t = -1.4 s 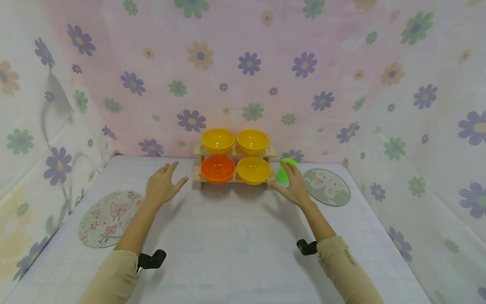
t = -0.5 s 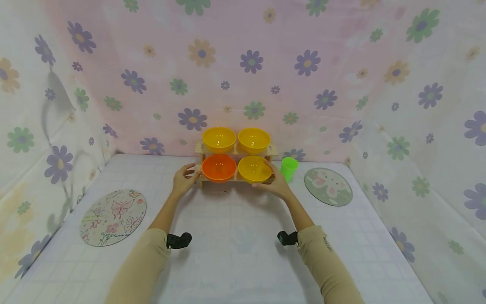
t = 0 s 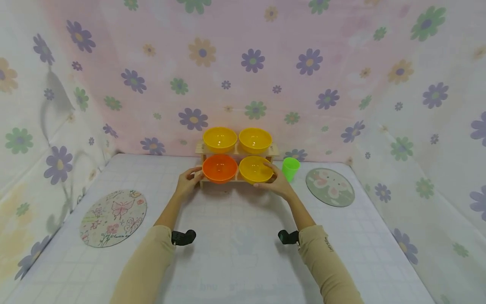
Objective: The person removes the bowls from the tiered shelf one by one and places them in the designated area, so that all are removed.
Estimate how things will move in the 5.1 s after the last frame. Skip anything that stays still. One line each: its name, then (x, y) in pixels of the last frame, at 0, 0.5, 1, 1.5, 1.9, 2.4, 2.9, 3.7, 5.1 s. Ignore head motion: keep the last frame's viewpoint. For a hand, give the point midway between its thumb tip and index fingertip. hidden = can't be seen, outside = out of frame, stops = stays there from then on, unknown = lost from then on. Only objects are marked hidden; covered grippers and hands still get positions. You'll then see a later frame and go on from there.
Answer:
yellow plastic bowl: (257, 170) (257, 170) (258, 178) (249, 189) (241, 198) (225, 202) (216, 204) (209, 206) (209, 207)
right hand: (264, 172) (268, 173) (269, 181) (261, 192) (251, 200) (236, 205) (226, 206) (220, 207) (232, 173)

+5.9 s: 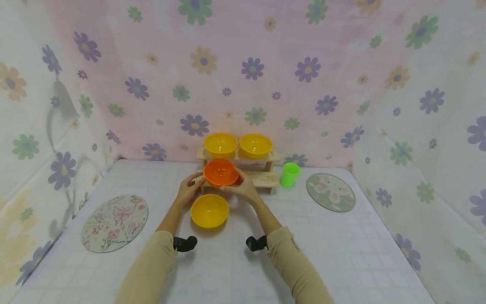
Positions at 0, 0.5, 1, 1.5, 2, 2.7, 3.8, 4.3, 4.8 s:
orange plastic bowl: (221, 173) (227, 177) (234, 181) (240, 188) (244, 196) (245, 203) (246, 208) stops
right hand: (231, 176) (239, 179) (247, 184) (252, 191) (256, 200) (257, 207) (257, 211) (257, 212) (261, 207)

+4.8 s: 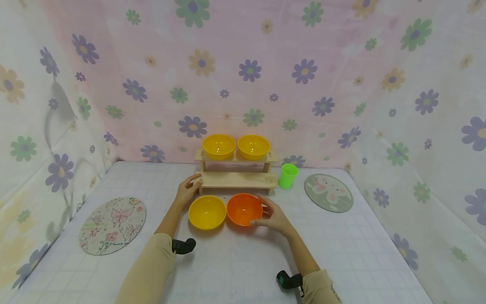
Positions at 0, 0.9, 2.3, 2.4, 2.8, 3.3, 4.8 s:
yellow plastic bowl: (254, 148) (254, 148) (255, 147) (255, 148) (256, 150) (256, 157) (268, 181)
right hand: (259, 207) (272, 157) (264, 149) (264, 149) (265, 152) (267, 159) (280, 183)

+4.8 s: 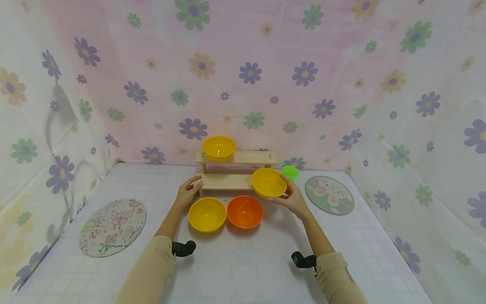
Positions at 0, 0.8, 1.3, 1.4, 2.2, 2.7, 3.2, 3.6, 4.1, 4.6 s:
yellow plastic bowl: (269, 183) (275, 191) (280, 196) (282, 198) (281, 205) (280, 207) stops
right hand: (280, 185) (287, 194) (292, 200) (293, 202) (293, 208) (292, 210) (291, 213) (291, 211) (288, 188) (274, 170)

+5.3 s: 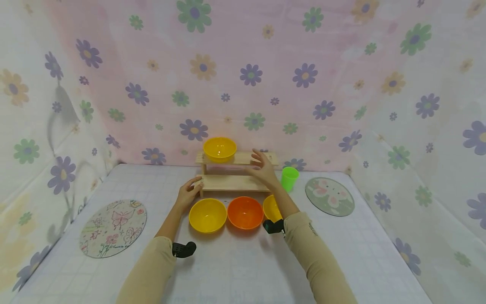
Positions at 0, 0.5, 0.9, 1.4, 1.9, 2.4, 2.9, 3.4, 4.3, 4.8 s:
yellow plastic bowl: (220, 149) (220, 149) (220, 149) (220, 149) (223, 151) (227, 155) (236, 165) (250, 175) (280, 191) (299, 197)
right hand: (254, 159) (242, 153) (236, 151) (231, 151) (231, 153) (237, 157) (247, 168) (261, 177) (290, 196) (311, 202)

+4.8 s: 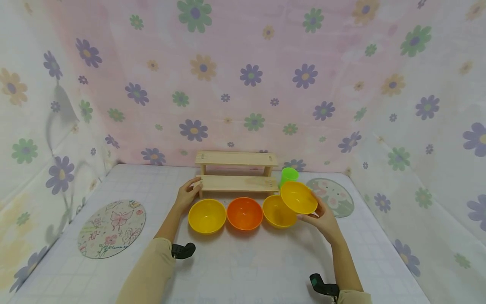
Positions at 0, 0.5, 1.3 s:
yellow plastic bowl: (298, 198) (317, 205) (318, 214)
right hand: (310, 203) (329, 210) (330, 219)

